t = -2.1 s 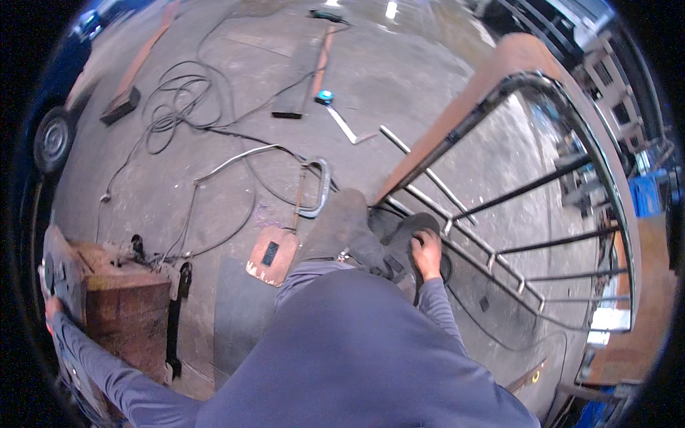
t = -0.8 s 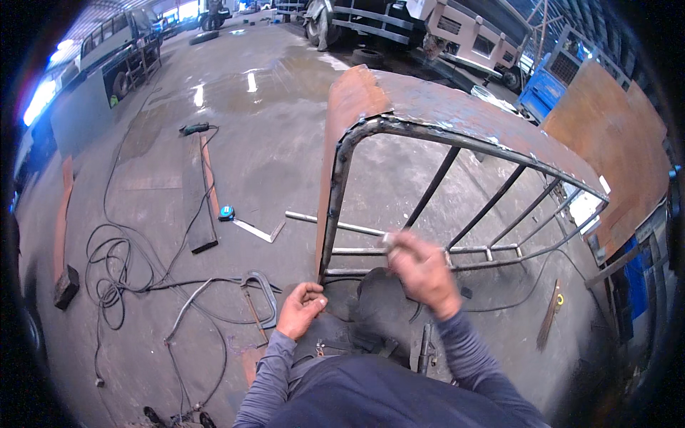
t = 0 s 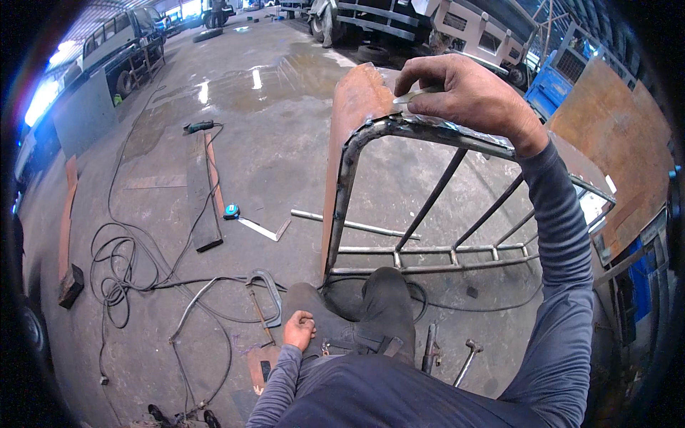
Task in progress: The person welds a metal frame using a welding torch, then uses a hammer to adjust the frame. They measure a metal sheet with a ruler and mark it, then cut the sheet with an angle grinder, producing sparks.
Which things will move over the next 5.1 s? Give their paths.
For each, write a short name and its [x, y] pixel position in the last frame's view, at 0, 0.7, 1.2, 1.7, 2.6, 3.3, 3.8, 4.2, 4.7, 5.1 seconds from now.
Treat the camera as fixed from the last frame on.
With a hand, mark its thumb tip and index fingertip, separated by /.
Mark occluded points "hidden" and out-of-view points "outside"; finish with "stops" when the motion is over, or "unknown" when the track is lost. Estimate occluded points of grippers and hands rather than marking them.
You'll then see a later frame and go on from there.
white chalk stick: [402, 100] [392, 110] [392, 109] [395, 111] [391, 101] [396, 106] [391, 198] [387, 240] [383, 271] [383, 307]
left hand: [312, 321]/[312, 317] [309, 320]/[310, 317] [305, 320]/[306, 316] [306, 319]/[307, 315] [305, 319]/[306, 315] [306, 318]/[306, 314] [308, 317]/[308, 313] [298, 313]/[299, 309] [277, 324]/[271, 320] [310, 337]/[286, 312]

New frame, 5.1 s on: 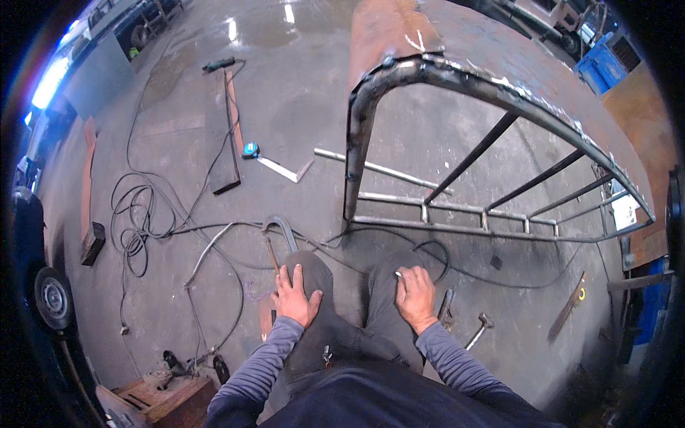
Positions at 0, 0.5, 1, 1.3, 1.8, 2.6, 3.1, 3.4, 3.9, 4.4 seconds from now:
white chalk stick: [398, 274] [393, 319] [442, 346] [479, 334] [413, 335] hidden hidden hidden [324, 90] [379, 37]
left hand: [319, 295]/[296, 267] [314, 357]/[293, 328] [266, 422]/[265, 416] outside [208, 427]/[212, 422] [129, 273]/[136, 268] [142, 125]/[150, 130] [188, 40]/[191, 47] outside outside
right hand: [400, 279]/[401, 271] [396, 326]/[396, 318] [439, 354]/[435, 353] [474, 345]/[468, 342] [427, 344]/[414, 335] [390, 319]/[382, 314] [261, 293]/[257, 303] [276, 211]/[285, 223] [324, 82]/[324, 96] [379, 26]/[383, 44]

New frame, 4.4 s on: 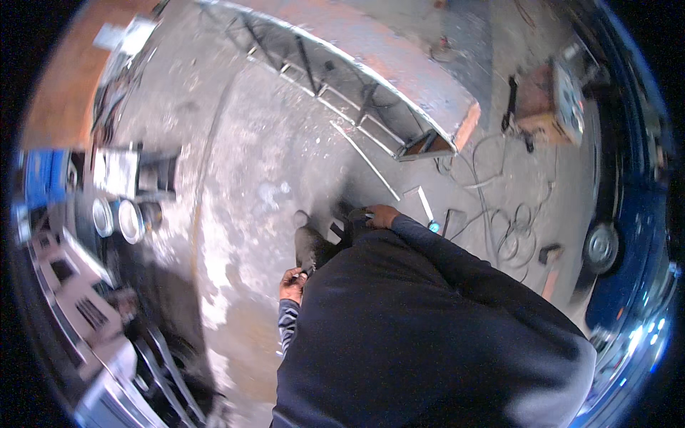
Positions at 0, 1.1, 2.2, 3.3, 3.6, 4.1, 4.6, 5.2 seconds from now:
white chalk stick: [368, 215] [365, 225] [415, 176] [462, 132] [462, 132] [484, 178] hidden hidden
steel try square: [425, 202] [425, 202] [425, 202] [425, 202] [425, 202] [425, 202] [421, 199] [428, 186]
left hand: [304, 274]/[301, 269] [385, 80]/[385, 74] [427, 68]/[425, 55] [425, 68]/[422, 58] [425, 67]/[422, 58] [420, 52]/[419, 43] [422, 69]/[421, 59] [413, 88]/[416, 76]
right hand: [364, 223]/[363, 211] [361, 229]/[366, 225] [411, 180]/[416, 177] [464, 137]/[467, 130] [464, 136]/[465, 130] [477, 179]/[482, 175] [411, 189]/[415, 196] [414, 196]/[414, 198]

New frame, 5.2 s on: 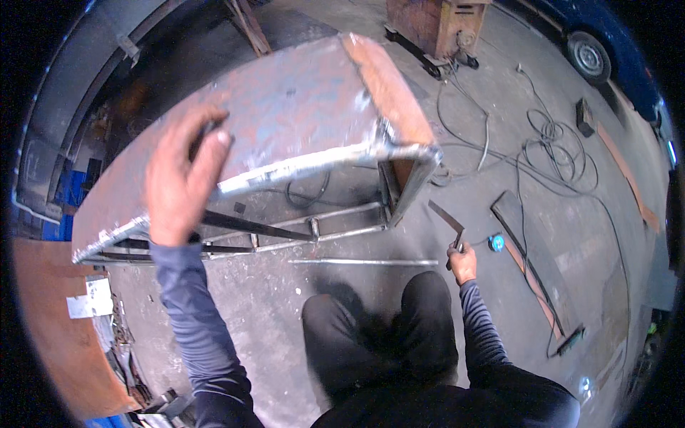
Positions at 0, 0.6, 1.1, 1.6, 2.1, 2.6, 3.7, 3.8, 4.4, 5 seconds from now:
steel try square: [449, 219] [524, 242] [441, 194] [358, 199] [353, 194] [351, 189] [338, 186] [339, 186] [343, 182] [349, 184]
left hand: [220, 138]/[215, 118] [240, 176]/[238, 141] [249, 171]/[251, 131] [244, 180]/[248, 135] [319, 135]/[310, 72] [343, 119]/[334, 65] [338, 128]/[334, 61] [339, 127]/[335, 60] [343, 130]/[338, 63] [353, 123]/[342, 64]
right hand: [448, 248]/[450, 248] [533, 333]/[529, 315] [444, 344]/[438, 323] [346, 298]/[342, 289] [344, 274]/[331, 274] [338, 263]/[326, 265] [338, 260]/[319, 274] [335, 258]/[317, 272] [341, 261]/[327, 271] [356, 260]/[333, 286]

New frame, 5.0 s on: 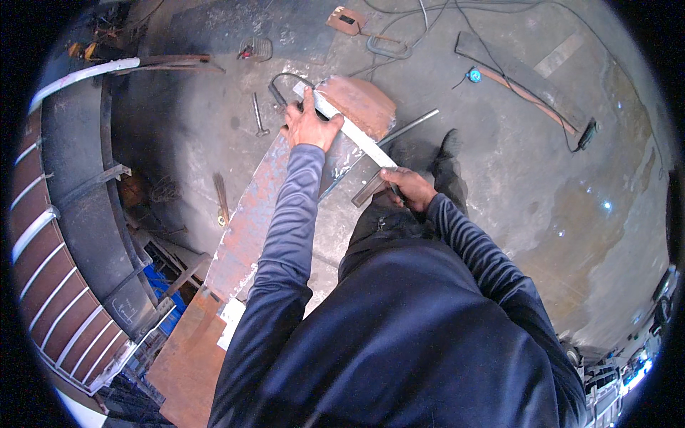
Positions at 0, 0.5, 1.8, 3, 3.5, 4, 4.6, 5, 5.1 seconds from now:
white chalk stick: hidden hidden hidden [472, 197] [433, 200] [514, 216] [585, 205] [610, 192] [610, 171]
steel try square: [355, 135] [356, 133] [361, 140] [326, 169] [377, 184] [520, 176] [598, 184] [624, 196] [622, 176]
left hand: [341, 120]/[306, 88] [336, 118]/[301, 92] [337, 118]/[302, 89] [309, 161]/[272, 139] [358, 160]/[307, 114] [485, 174]/[481, 124] [560, 196]/[562, 179] [586, 147]/[584, 133] [587, 148]/[585, 134]
right hand: [382, 170]/[381, 183] [380, 171]/[378, 185] [327, 94]/[328, 89] [475, 205]/[472, 199] [439, 203]/[437, 194] [504, 220]/[503, 209] [575, 210]/[573, 199] [601, 192]/[602, 194] [601, 173]/[602, 175]

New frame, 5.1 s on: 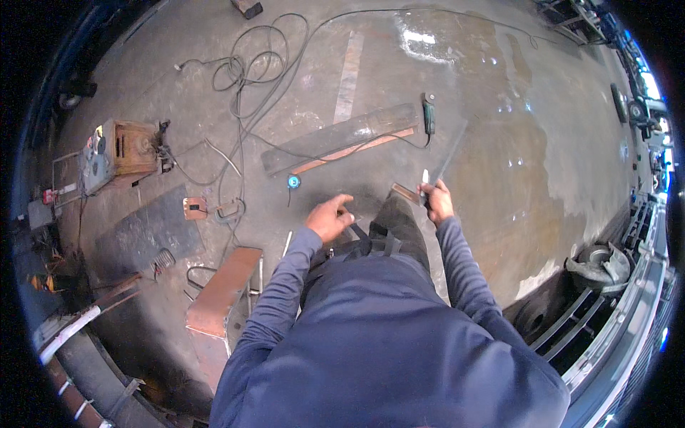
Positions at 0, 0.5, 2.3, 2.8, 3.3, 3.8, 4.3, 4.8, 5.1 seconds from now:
white chalk stick: [425, 178] [380, 114] stops
steel try square: [445, 163] [390, 100] [392, 105] stops
left hand: [352, 220]/[351, 201] [439, 178]/[437, 172] unknown
right hand: [422, 185]/[425, 184] [380, 117]/[381, 116] unknown

